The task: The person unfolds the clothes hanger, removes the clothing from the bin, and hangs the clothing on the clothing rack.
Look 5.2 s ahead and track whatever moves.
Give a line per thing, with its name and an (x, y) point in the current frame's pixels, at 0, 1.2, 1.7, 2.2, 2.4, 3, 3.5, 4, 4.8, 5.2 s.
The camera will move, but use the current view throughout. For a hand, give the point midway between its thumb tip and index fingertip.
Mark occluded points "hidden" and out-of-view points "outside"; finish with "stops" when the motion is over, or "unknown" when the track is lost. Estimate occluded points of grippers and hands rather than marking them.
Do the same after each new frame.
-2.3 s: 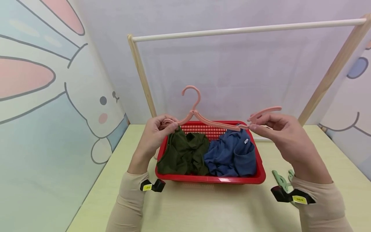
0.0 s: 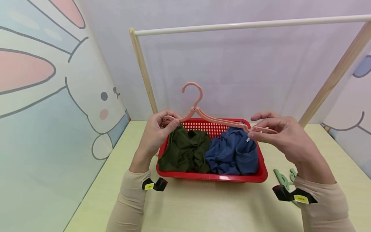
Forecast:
pink folding hanger: (195, 110) (199, 110) (200, 109) (200, 109) (200, 110) (200, 111) (204, 107) (212, 105) (226, 99) (227, 98)
left hand: (179, 121) (182, 122) (183, 121) (179, 118) (178, 117) (172, 113) (169, 113) (169, 114) (170, 119) (171, 122)
right hand: (253, 135) (252, 136) (255, 135) (255, 136) (256, 136) (256, 135) (263, 132) (273, 129) (290, 125) (291, 125)

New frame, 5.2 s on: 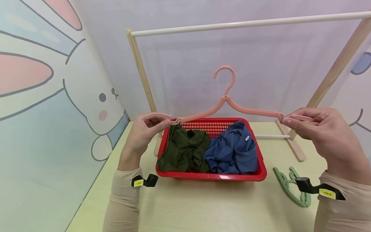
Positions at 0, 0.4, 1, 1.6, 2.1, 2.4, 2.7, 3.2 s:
pink folding hanger: (225, 98) (226, 97) (226, 95) (224, 96) (223, 101) (221, 103) (218, 105) (217, 106)
left hand: (169, 122) (170, 124) (170, 127) (174, 130) (173, 129) (175, 128) (177, 130) (176, 130)
right hand: (290, 124) (291, 123) (289, 122) (288, 122) (288, 126) (286, 127) (282, 127) (279, 128)

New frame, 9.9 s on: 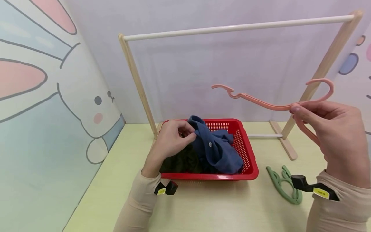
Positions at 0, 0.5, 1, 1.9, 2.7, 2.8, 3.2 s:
pink folding hanger: (290, 107) (287, 107) (283, 108) (282, 108) (277, 109) (275, 108) (255, 104)
left hand: (196, 136) (192, 140) (189, 149) (186, 137) (181, 128) (182, 128) (185, 127)
right hand: (298, 110) (295, 109) (291, 110) (289, 110) (284, 111) (284, 110) (262, 104)

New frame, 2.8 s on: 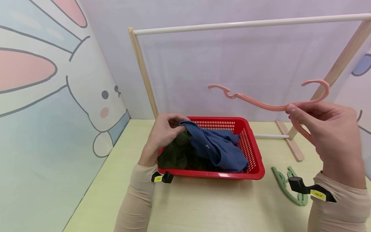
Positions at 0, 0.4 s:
pink folding hanger: (286, 108) (266, 103)
right hand: (295, 110) (273, 103)

